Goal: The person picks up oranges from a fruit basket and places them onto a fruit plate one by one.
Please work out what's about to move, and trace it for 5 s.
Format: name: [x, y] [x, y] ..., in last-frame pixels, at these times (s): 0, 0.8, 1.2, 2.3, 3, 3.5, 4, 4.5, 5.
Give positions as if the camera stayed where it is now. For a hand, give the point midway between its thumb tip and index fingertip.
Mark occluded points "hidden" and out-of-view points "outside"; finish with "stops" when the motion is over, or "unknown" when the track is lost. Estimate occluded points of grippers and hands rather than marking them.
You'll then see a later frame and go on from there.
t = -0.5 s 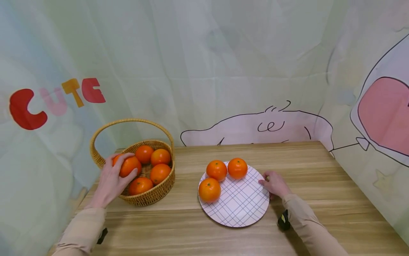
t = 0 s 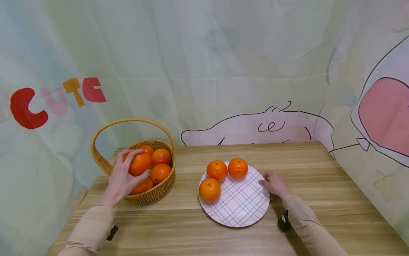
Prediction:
orange: [138, 163] [168, 159] [186, 160] [218, 167] [230, 175] [233, 178] [234, 182] stops
left hand: [141, 161] [167, 157] [185, 157] [215, 164] [225, 172] [228, 176] [229, 180] stops

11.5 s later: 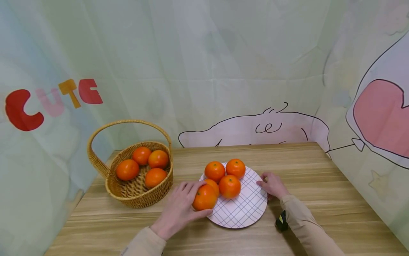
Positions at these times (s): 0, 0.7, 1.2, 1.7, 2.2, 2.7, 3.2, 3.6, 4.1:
orange: [204, 198] [221, 211] stops
left hand: [201, 196] [220, 210] [222, 211] [222, 208] [221, 207] [220, 207] [221, 207] [205, 186] [156, 158]

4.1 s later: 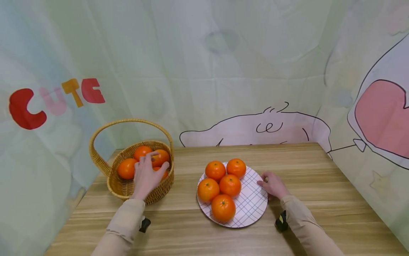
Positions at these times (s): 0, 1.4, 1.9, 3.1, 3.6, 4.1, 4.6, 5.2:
orange: [158, 176] [157, 175] [157, 175] [152, 165] [157, 161] [166, 163] [176, 164] [195, 171]
left hand: [157, 157] [153, 170] [153, 171] [150, 161] [155, 158] [165, 159] [175, 161] [192, 170]

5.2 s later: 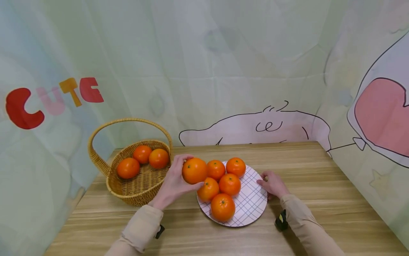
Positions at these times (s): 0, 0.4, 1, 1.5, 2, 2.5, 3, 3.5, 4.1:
orange: [194, 171] [205, 174] [219, 178] [232, 184] [244, 193] [247, 198] [249, 201] stops
left hand: [191, 170] [202, 172] [215, 176] [227, 183] [238, 190] [241, 196] [242, 198] [242, 199] [242, 195]

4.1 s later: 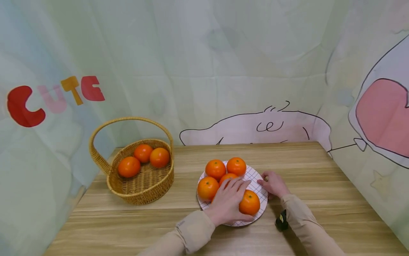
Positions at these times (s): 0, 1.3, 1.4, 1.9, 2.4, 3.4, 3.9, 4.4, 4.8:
orange: [160, 157] [160, 157] [160, 157] [161, 158] [161, 159] [158, 164] [155, 159] [163, 158] [177, 157]
left hand: [242, 195] [155, 155] [155, 156] [154, 157] [155, 158] [152, 163] [154, 158] [161, 155] [174, 152]

